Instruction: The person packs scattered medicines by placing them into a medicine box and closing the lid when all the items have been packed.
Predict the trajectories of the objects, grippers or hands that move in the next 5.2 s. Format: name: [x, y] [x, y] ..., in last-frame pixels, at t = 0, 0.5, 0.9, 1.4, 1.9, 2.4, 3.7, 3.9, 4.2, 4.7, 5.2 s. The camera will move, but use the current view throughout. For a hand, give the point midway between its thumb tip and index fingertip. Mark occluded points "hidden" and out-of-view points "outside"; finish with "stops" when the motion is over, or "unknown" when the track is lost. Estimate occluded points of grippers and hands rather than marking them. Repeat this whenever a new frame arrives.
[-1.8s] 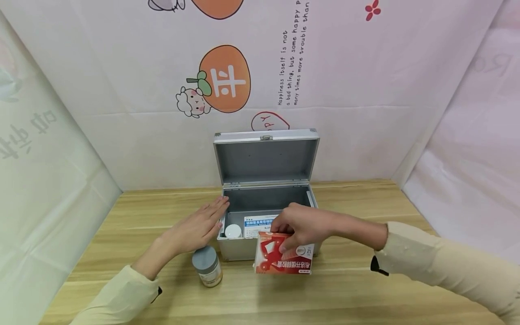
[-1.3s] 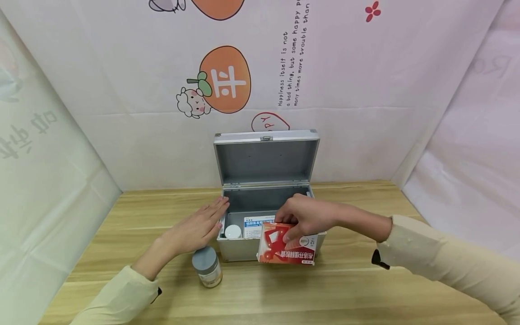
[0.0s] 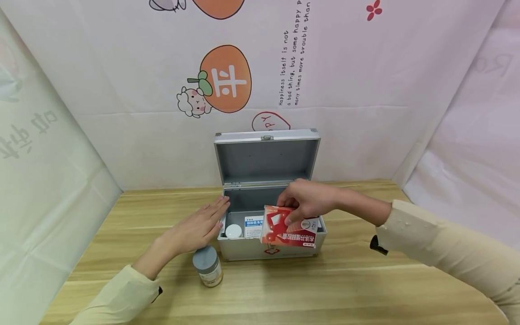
red and white medicine carton: [289, 227] [287, 220] [284, 216] [280, 212] [280, 210] [277, 209] [271, 216] [271, 216] [269, 218] [268, 219] [268, 222]
right hand: [288, 222] [285, 215] [282, 211] [278, 208] [276, 206] [274, 206] [268, 214] [268, 215] [267, 219] [266, 220] [266, 216]

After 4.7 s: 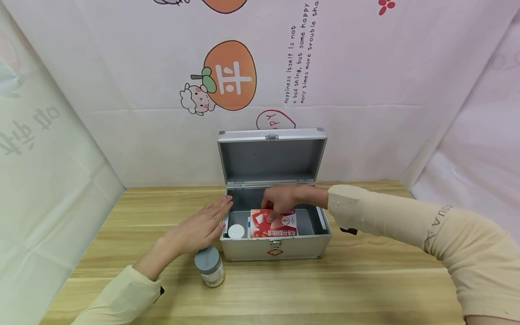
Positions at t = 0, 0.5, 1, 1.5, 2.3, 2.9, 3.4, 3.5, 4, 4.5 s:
right hand: [270, 221] [270, 217] [271, 213] [272, 215] [266, 248] [256, 266] [248, 271] [246, 271] [233, 270] [223, 268]

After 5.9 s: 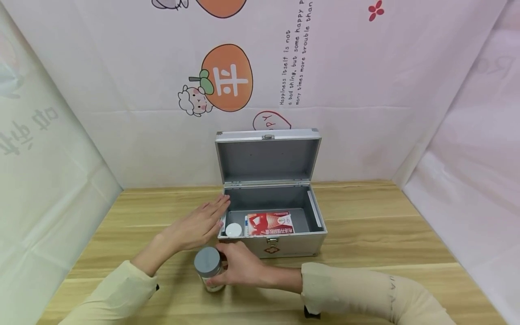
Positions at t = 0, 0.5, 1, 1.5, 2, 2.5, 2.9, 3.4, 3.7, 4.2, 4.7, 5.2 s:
pill bottle with gray cap: [210, 269] [221, 270] [233, 268] [239, 263] [245, 255] [249, 246] [253, 234] [253, 220] [255, 212] [252, 199] [247, 193] [244, 188]
right hand: [213, 271] [223, 272] [234, 270] [242, 266] [247, 257] [251, 245] [255, 236] [257, 223] [258, 215] [257, 202] [252, 194] [249, 188]

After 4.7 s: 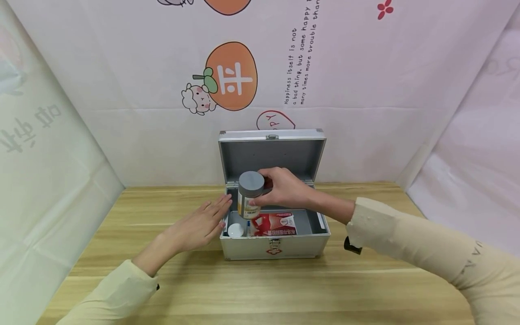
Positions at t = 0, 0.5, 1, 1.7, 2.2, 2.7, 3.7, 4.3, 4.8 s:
pill bottle with gray cap: [250, 194] [248, 188] [245, 188] [242, 192] [242, 198] [240, 200] [238, 205] stops
right hand: [255, 195] [252, 188] [249, 187] [247, 190] [246, 195] [245, 198] [243, 205] stops

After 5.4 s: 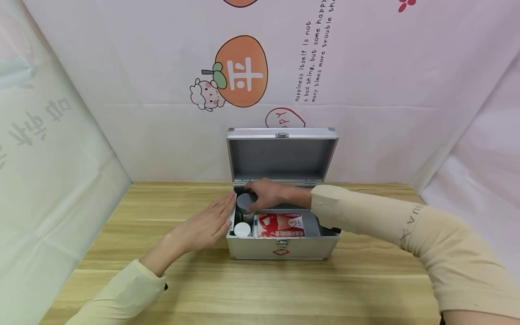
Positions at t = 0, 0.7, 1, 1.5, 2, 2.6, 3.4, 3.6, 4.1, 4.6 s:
silver medicine case with hinged lid: [282, 181] [282, 181] [282, 181] [282, 181] [282, 181] [282, 181] [282, 181] [282, 181] [280, 194] [280, 195]
right hand: [250, 200] [264, 192] [270, 190] [285, 188] [303, 189] [329, 182] [342, 164] [341, 159] stops

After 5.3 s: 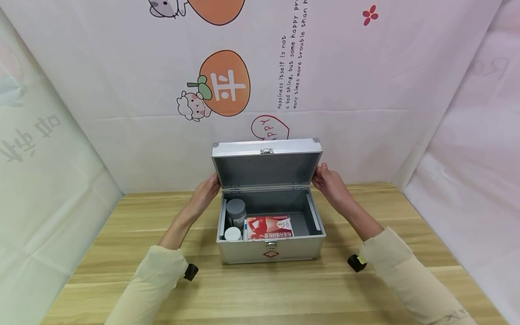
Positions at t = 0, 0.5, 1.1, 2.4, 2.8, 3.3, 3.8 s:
silver medicine case with hinged lid: [268, 199] [269, 202] [270, 207] [271, 218] stops
left hand: [222, 174] [222, 177] [224, 185] [222, 196] [222, 200] [222, 203] [222, 204]
right hand: [321, 163] [321, 170] [320, 180] [325, 192] [325, 196] [325, 198] [325, 200]

